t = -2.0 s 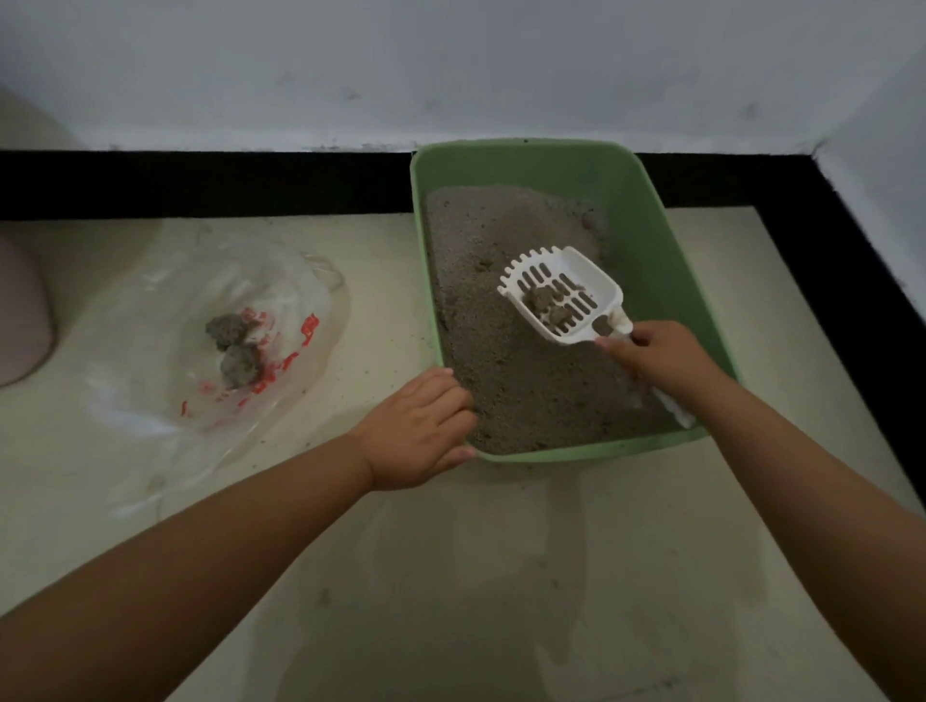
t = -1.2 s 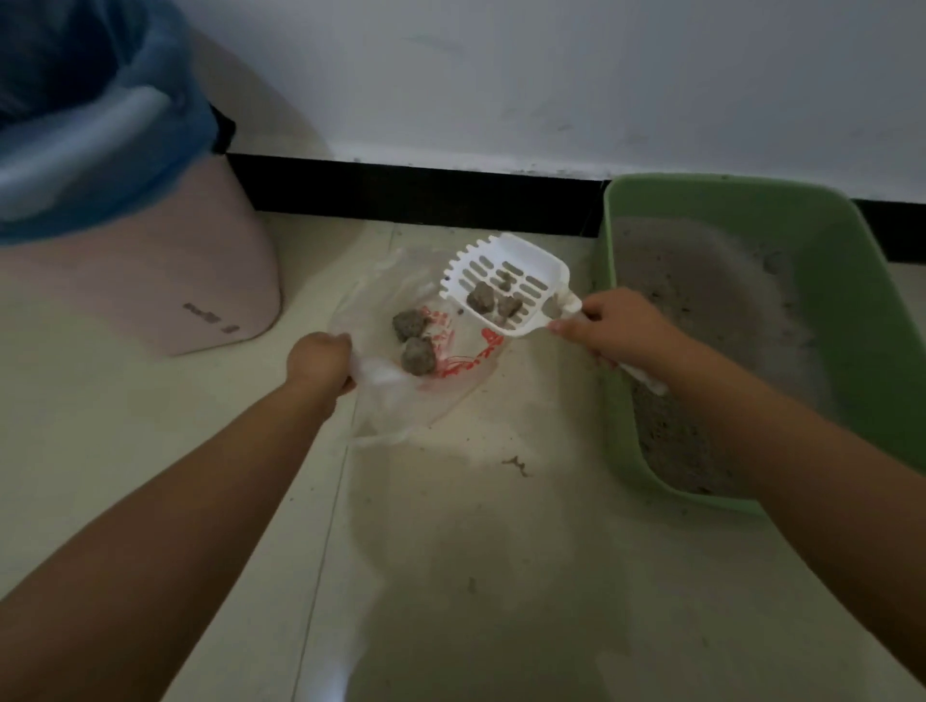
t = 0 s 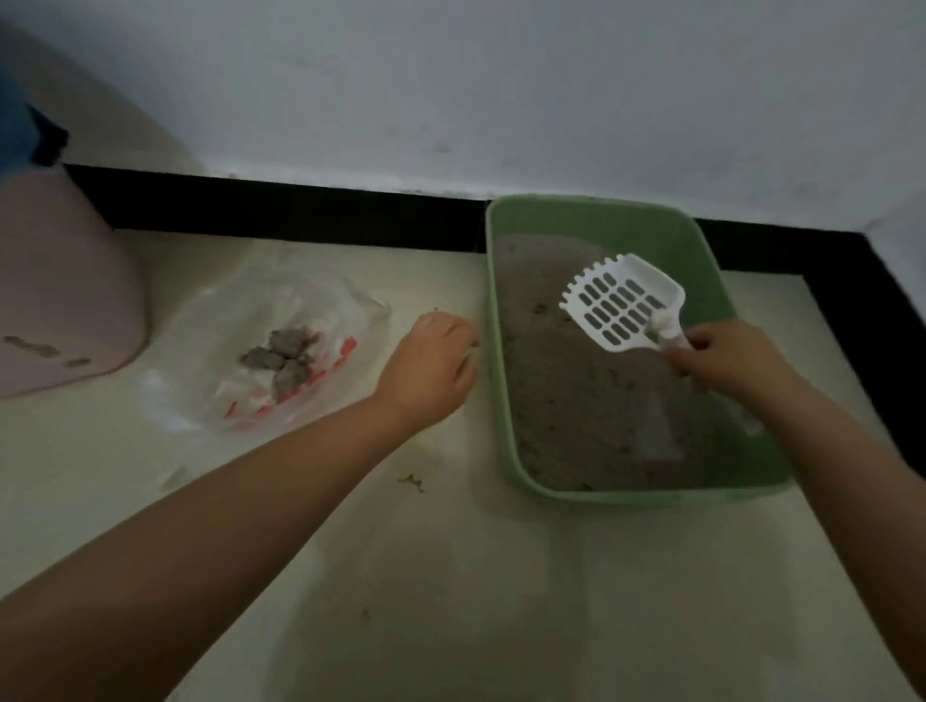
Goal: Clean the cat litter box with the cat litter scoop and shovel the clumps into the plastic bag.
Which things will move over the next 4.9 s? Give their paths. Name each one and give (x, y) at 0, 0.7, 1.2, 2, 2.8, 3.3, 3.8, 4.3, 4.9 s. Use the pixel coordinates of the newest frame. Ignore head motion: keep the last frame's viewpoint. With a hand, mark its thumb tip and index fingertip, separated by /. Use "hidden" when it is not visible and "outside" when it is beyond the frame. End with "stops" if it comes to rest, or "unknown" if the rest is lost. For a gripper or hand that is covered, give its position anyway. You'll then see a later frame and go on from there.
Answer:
white slotted litter scoop: (637, 311) (695, 399) (717, 428) (607, 376) (629, 352) (637, 341) (625, 340) (629, 350) (342, 309)
clear plastic bag with red print: (268, 359) (268, 359) (268, 359) (268, 359) (268, 359) (268, 359) (268, 359) (268, 359) (253, 373)
left hand: (474, 352)/(468, 349) (523, 393)/(504, 405) (522, 391)/(506, 403) (523, 397)/(505, 410) (524, 413)/(504, 414) (543, 428)/(519, 424) (542, 433)/(515, 431) (530, 444)/(518, 418) (185, 375)/(136, 375)
right hand: (662, 347)/(677, 372) (715, 414)/(762, 439) (746, 433)/(792, 461) (602, 384)/(634, 403) (642, 383)/(658, 409) (654, 374)/(670, 402) (641, 378)/(664, 406) (639, 386)/(660, 419) (377, 339)/(404, 357)

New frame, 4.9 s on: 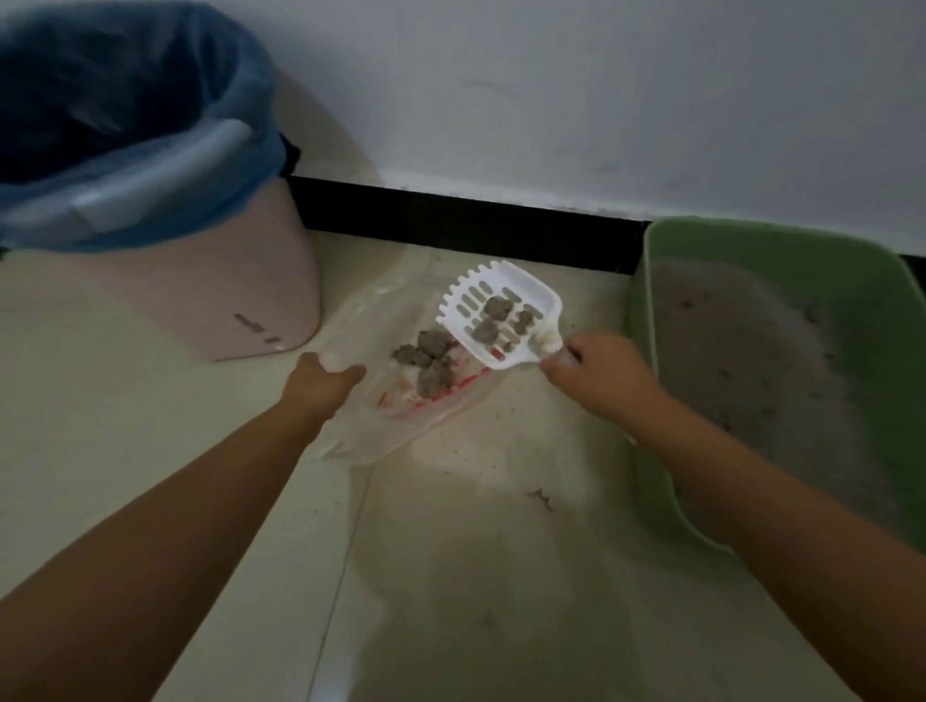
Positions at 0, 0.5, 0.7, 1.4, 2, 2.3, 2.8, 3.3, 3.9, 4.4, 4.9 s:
white slotted litter scoop: (515, 323) (447, 322) (520, 290) (921, 445) (860, 414) (843, 383) (843, 364) (846, 373) (813, 387) (794, 384) (483, 347)
left hand: (361, 365)/(319, 358) (353, 357)/(356, 360) (373, 343)/(363, 314) (670, 406)/(642, 417) (671, 399)/(648, 407) (671, 399)/(648, 406) (671, 400)/(647, 406) (676, 398)/(647, 408) (681, 449)/(658, 451) (632, 413)/(628, 382) (356, 367)/(320, 364)
right hand: (541, 355)/(574, 377) (494, 342)/(482, 321) (561, 324)/(566, 342) outside (884, 426)/(870, 443) (861, 401)/(844, 405) (850, 397)/(852, 411) (859, 409)/(861, 438) (830, 432)/(871, 458) (815, 431)/(833, 458) (514, 371)/(526, 392)

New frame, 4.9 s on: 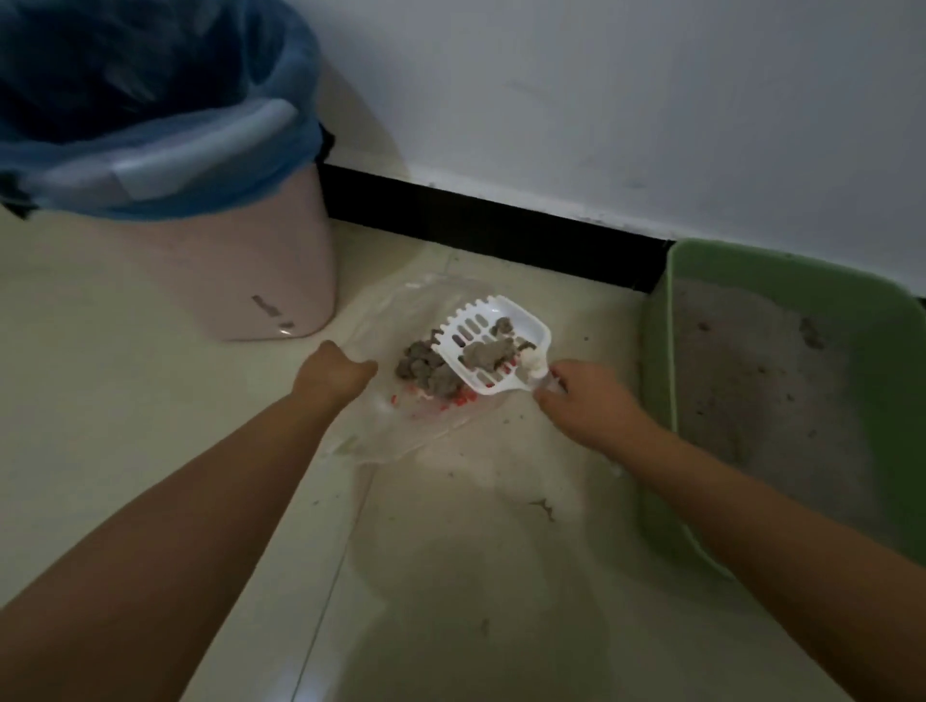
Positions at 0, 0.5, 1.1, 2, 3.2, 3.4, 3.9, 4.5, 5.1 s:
white slotted litter scoop: (505, 352) (445, 335) (514, 331) (580, 301) (832, 374) (834, 365) (837, 383) (830, 395) (490, 360)
clear plastic bag with red print: (417, 369) (428, 378) (437, 365) (448, 355) (448, 355) (448, 355) (448, 355) (448, 355) (431, 379)
left hand: (371, 360)/(335, 354) (344, 343)/(349, 349) (381, 336)/(378, 317) (405, 352)/(407, 327) (688, 383)/(662, 392) (685, 384)/(662, 392) (689, 382)/(664, 390) (681, 380)/(666, 374) (359, 367)/(351, 378)
right hand: (534, 378)/(545, 401) (489, 359)/(480, 334) (545, 367)/(552, 377) (617, 347)/(620, 364) (828, 399)/(833, 407) (829, 395)/(830, 402) (841, 419)/(835, 420) (842, 436)/(836, 431) (518, 382)/(515, 360)

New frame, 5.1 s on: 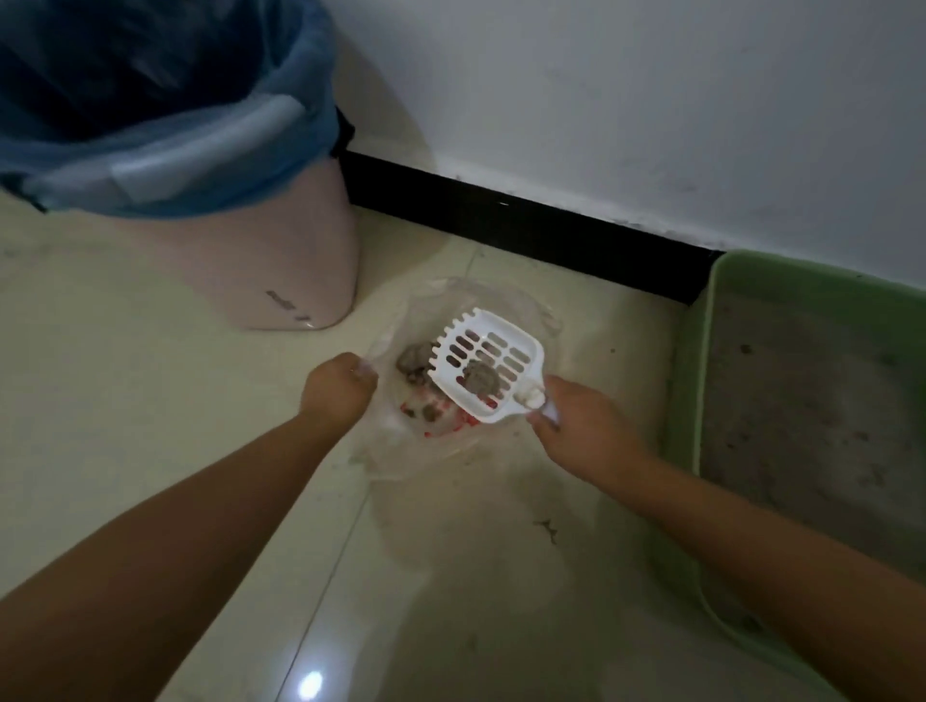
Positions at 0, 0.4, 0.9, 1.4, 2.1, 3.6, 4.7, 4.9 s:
white slotted litter scoop: (498, 375) (469, 358) (892, 453) (794, 521) (728, 481) (840, 442) (467, 353) (459, 356)
left hand: (365, 369)/(358, 378) (370, 359)/(373, 376) (676, 433)/(656, 431) (712, 457)/(706, 457) (710, 464)/(711, 459) (706, 465)/(697, 454) (355, 372)/(358, 370) (359, 367)/(361, 356)
right hand: (524, 402)/(525, 376) (523, 408)/(510, 362) (922, 486)/outside (796, 532)/(828, 578) (726, 483)/(719, 505) (855, 484)/(851, 504) (528, 419)/(516, 382) (539, 418)/(527, 406)

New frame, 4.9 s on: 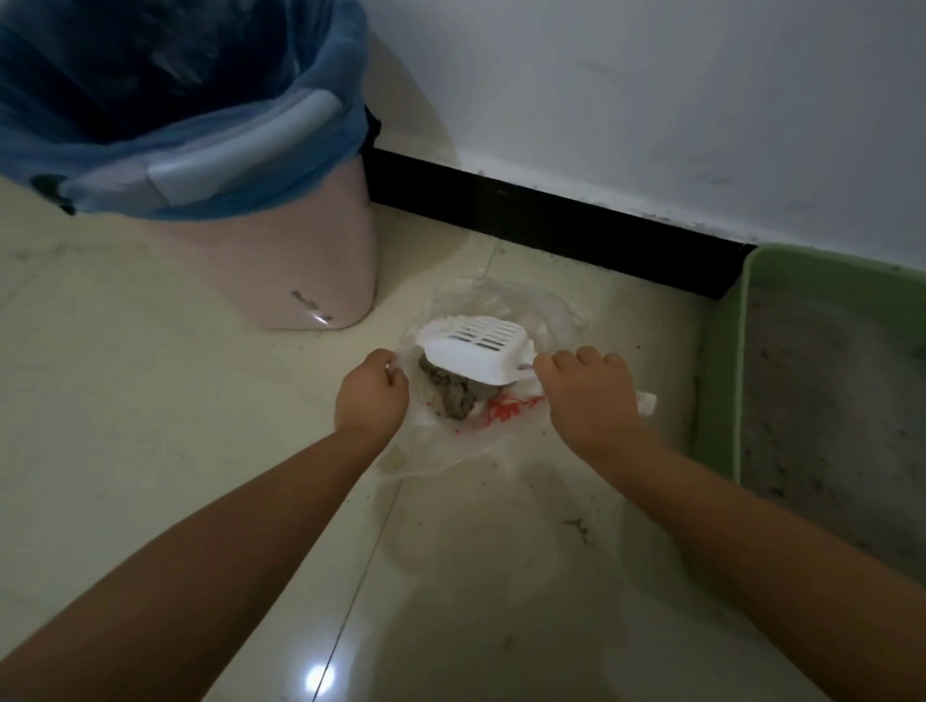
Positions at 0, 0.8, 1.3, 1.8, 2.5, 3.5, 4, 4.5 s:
white slotted litter scoop: (491, 355) outside (846, 437) (891, 424) outside (781, 387) (791, 365) (847, 366)
clear plastic bag with red print: (477, 384) (478, 362) stops
left hand: (387, 367)/(388, 356) (770, 449)/(726, 449) (754, 447)/(734, 443) (749, 446)/(749, 440) (751, 448)/(724, 439) (753, 446)/(730, 438) (752, 446)/(725, 438) (750, 448)/(739, 440)
right hand: (574, 418)/(561, 405) outside (828, 444)/(840, 485) (876, 441)/(894, 474) outside (788, 385)/(773, 383) (791, 388)/(795, 396) (847, 416)/(849, 410)

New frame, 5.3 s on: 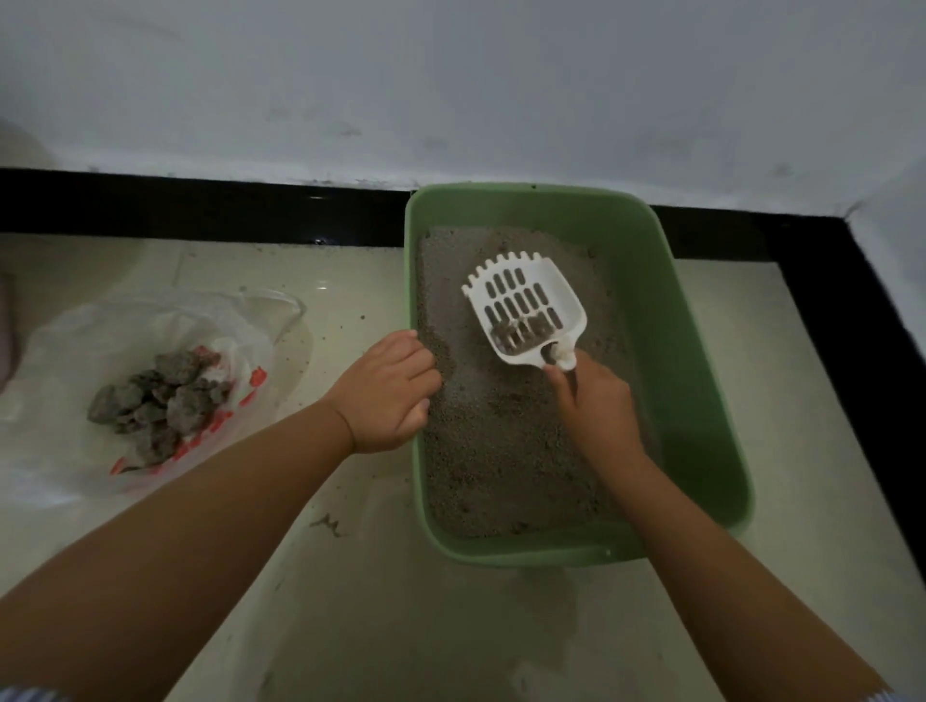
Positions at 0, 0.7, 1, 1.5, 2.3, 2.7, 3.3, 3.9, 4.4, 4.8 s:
white slotted litter scoop: (534, 321) (396, 317) (171, 345) (173, 337) (603, 373) (586, 324) (578, 292) (561, 337) (585, 351) (686, 437)
clear plastic bag with red print: (142, 398) (142, 398) (157, 421) (143, 418) (186, 376) stops
left hand: (425, 389)/(415, 387) (207, 368)/(191, 328) (13, 444)/outside (9, 425)/outside (426, 352)/(410, 363) (430, 364)/(417, 371) (431, 365)/(419, 370) (427, 365)/(415, 371) (429, 366)/(417, 370) (431, 391)/(418, 393)
right hand: (556, 359)/(562, 361) (418, 370)/(426, 366) (250, 397)/(225, 338) (249, 383)/(235, 366) (621, 368)/(623, 387) (581, 337)/(588, 313) (573, 320)/(580, 320) (572, 379)/(575, 378) (604, 390)/(604, 372) (700, 445)/(742, 457)

